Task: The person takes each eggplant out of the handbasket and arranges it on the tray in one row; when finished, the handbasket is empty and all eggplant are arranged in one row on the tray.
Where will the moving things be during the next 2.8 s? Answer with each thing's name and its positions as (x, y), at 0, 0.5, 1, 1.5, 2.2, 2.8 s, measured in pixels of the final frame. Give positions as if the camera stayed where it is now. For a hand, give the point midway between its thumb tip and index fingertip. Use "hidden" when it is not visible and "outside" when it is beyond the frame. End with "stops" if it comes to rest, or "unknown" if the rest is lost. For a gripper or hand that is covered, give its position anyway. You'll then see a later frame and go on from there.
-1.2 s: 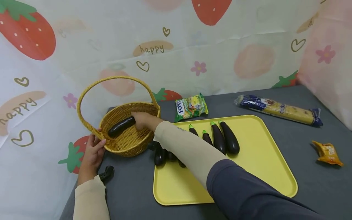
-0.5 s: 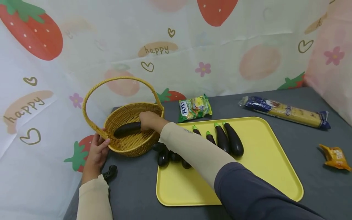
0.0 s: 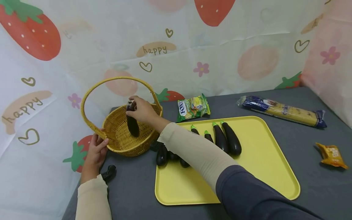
purple eggplant with a pale stem: (132, 120) (130, 120) (139, 113) (183, 115) (242, 130) (244, 141)
right hand: (130, 107) (130, 115) (137, 108) (178, 110) (233, 121) (238, 131)

